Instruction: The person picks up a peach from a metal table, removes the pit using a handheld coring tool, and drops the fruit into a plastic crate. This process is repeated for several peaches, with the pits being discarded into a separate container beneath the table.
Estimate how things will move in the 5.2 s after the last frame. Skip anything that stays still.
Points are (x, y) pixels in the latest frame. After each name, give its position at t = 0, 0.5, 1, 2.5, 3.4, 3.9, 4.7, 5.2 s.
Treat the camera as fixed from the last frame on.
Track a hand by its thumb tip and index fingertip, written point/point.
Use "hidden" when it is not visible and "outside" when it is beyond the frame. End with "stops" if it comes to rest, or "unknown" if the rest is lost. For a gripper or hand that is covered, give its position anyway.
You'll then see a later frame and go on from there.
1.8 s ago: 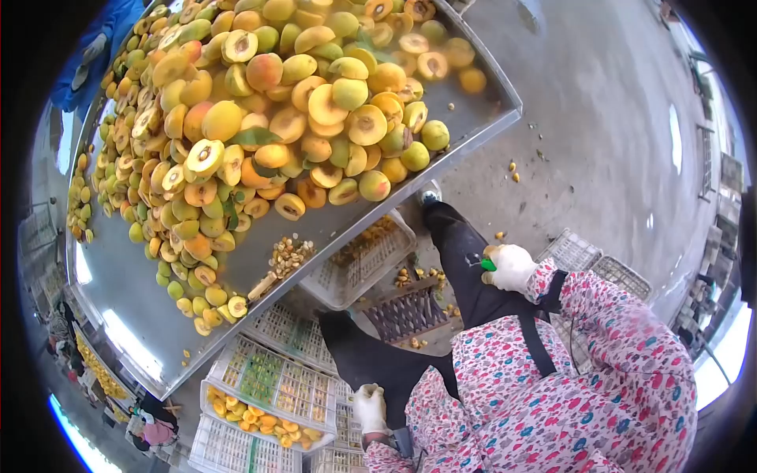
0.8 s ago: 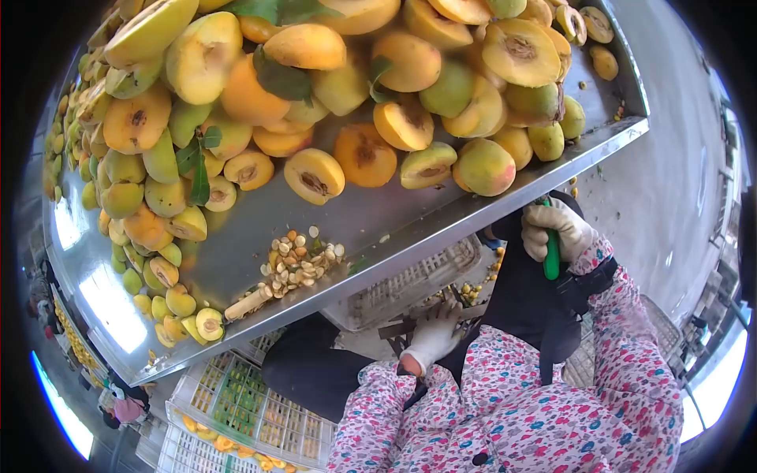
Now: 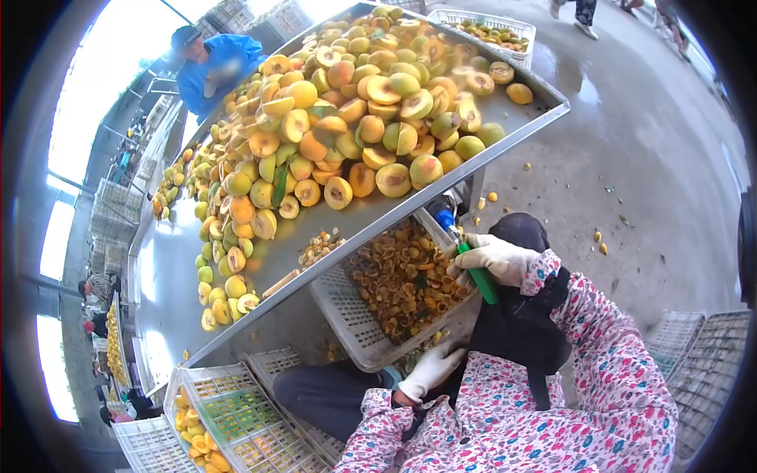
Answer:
green-handled coring tool: (475, 267) (422, 300) (471, 238) (383, 337) (394, 342) (406, 361) (415, 316) (655, 392)
orange-yellow peach half: (338, 193) (338, 193) (338, 201) (359, 343) (378, 314) (394, 323) (371, 326) (373, 314)
left hand: (463, 351)/(465, 341) (324, 199)/(313, 200) (334, 198)/(328, 195) (330, 328)/(353, 319) (360, 290)/(374, 289) (383, 307)/(400, 307) (346, 310)/(366, 299) unknown
right hand: (458, 263)/(450, 257) (396, 294)/(394, 302) (447, 227)/(436, 246) (395, 346)/(392, 336) (378, 343)/(383, 344) (384, 366)/(396, 371) (400, 315)/(395, 322) unknown

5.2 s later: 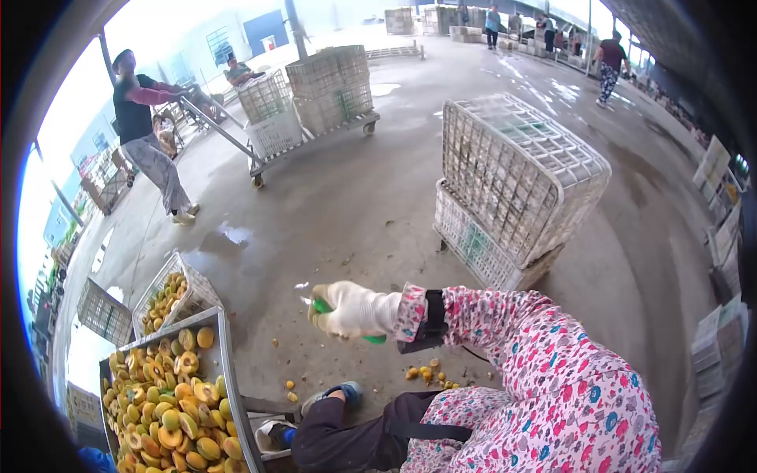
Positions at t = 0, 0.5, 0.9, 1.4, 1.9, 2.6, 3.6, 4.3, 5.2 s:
green-handled coring tool: (467, 302) (521, 146) (440, 277) (427, 309) (368, 345) (375, 369) outside outside outside
white plastic crate: (520, 175) (524, 169) (484, 205) (408, 305) (399, 305) (345, 324) (348, 333) stops
orange-yellow peach half: outside outside outside outside outside outside (390, 330) stops

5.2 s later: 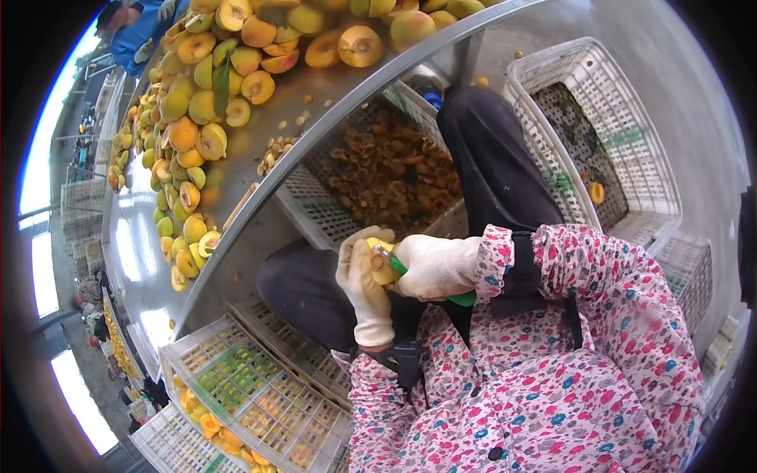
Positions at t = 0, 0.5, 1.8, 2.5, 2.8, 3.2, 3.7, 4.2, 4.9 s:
green-handled coring tool: (414, 274) (410, 273) (427, 263) (410, 262) (418, 227) (394, 242) (402, 246) (405, 267) (430, 265)
pale yellow peach half: (381, 260) (383, 269) (393, 254) (356, 231) (328, 246) (367, 243) (374, 247) (376, 247) (354, 243)
left hand: (361, 240)/(371, 230) (368, 241)/(380, 229) (369, 236)/(389, 215) (336, 233)/(340, 202) (306, 244)/(314, 225) (324, 242)/(361, 220) (347, 237)/(362, 225) (357, 235)/(367, 224) (324, 238)/(347, 217)
right hand: (403, 290)/(411, 291) (405, 284)/(416, 285) (414, 278)/(426, 272) (373, 260)/(380, 268) (389, 224)/(390, 228) (408, 243)/(404, 234) (413, 260)/(407, 244) (388, 288)/(403, 285) (410, 285)/(411, 288)

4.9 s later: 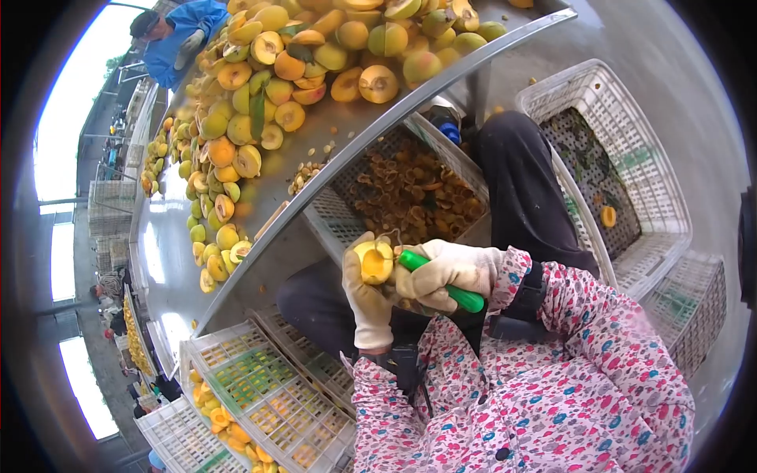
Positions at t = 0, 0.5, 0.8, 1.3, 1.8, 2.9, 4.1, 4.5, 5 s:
green-handled coring tool: (433, 277) (438, 249) (432, 242) (411, 282) (414, 278) (420, 297) (453, 245) (420, 277) (410, 281)
pale yellow peach half: (374, 261) (558, 139) (588, 147) stops
yellow peach half: (377, 84) (377, 84) (378, 96) (384, 280) (392, 279) (387, 274) (605, 233) stops
large orange peach half: (347, 85) (347, 85) (347, 85) (347, 85) (347, 85) (347, 85) (360, 169) (390, 268) (389, 276)
left hand: (345, 252)/(367, 235) (376, 90)/(359, 78) (389, 103)/(367, 88) (357, 271)/(384, 256) (367, 266)/(381, 261) (361, 267)/(375, 246) (359, 161)/(354, 138) (358, 257)/(383, 241) (363, 260)/(378, 246)
right hand: (414, 293)/(416, 297) (420, 258)/(425, 261) (411, 246)/(416, 249) (409, 294)/(417, 282) (426, 294)/(418, 273) (396, 309)/(411, 317) (423, 240)/(428, 249) (417, 289)/(423, 280) (419, 289)/(420, 270)

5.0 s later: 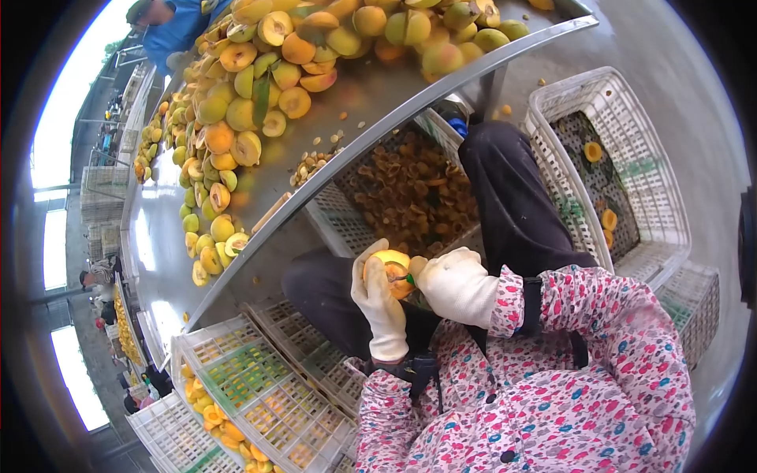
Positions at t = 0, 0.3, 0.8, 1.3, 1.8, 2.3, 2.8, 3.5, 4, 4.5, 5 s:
green-handled coring tool: (416, 280) (421, 295) (439, 291) (447, 267) (438, 267) (461, 243) (497, 221) (488, 203) (453, 261) (412, 285) (418, 293)
large orange peach half: (392, 273) (389, 271) (387, 265) (372, 164) (336, 178) (613, 196) stops
green-skinned peach half: (441, 60) (441, 60) (441, 60) (441, 60) (441, 60) (422, 65) (458, 182) (442, 196) (407, 239) (386, 281) (394, 283)
left hand: (370, 258)/(386, 244) (374, 258)/(380, 244) (366, 256)/(395, 242) (411, 111)/(396, 74) (386, 141)/(364, 109) (407, 55)/(403, 54) (385, 207)/(389, 202) (441, 200)/(438, 193) (391, 228)/(399, 204) (352, 269)/(389, 257) (372, 268)/(391, 261)
right hand: (425, 289)/(427, 269) (417, 310)/(420, 308) (410, 302)/(435, 309) (418, 268)/(427, 274) (418, 279)/(417, 281) (434, 237)/(434, 242) (473, 198)/(467, 204) (466, 192)/(468, 201) (424, 247)/(420, 244) (421, 292)/(421, 275) (434, 305)/(429, 288)

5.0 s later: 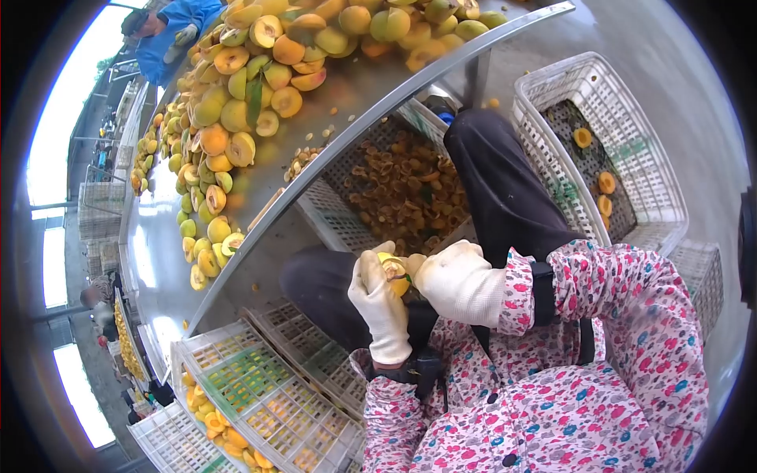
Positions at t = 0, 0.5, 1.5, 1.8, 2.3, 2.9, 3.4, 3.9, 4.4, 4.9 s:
green-handled coring tool: (416, 279) (429, 298) (451, 291) (461, 258) (454, 253) (445, 242) (478, 224) (431, 277) (423, 279) (433, 285)
green-skinned peach half: (393, 274) (384, 269) (381, 267) (349, 261) (573, 144) stops
small orange peach half: (286, 102) (286, 102) (286, 102) (286, 102) (286, 102) (285, 106) (292, 152) (389, 289) (399, 275) (408, 278)
left hand: (369, 253)/(388, 247) (373, 254)/(389, 240) (379, 242)/(398, 230) (332, 236)/(363, 223) (294, 110)/(285, 106) (301, 99)/(277, 109) (295, 135)/(285, 141) (357, 277)/(388, 257) (364, 263)/(391, 252) (383, 259)/(404, 258)
right hand: (433, 290)/(428, 273) (431, 311)/(428, 306) (425, 305)/(447, 312) (440, 272)/(436, 277) (433, 256)/(435, 260) (433, 247)/(433, 254) (453, 208)/(456, 215) (428, 294)/(430, 281) (437, 275)/(433, 270) (458, 301)/(446, 283)

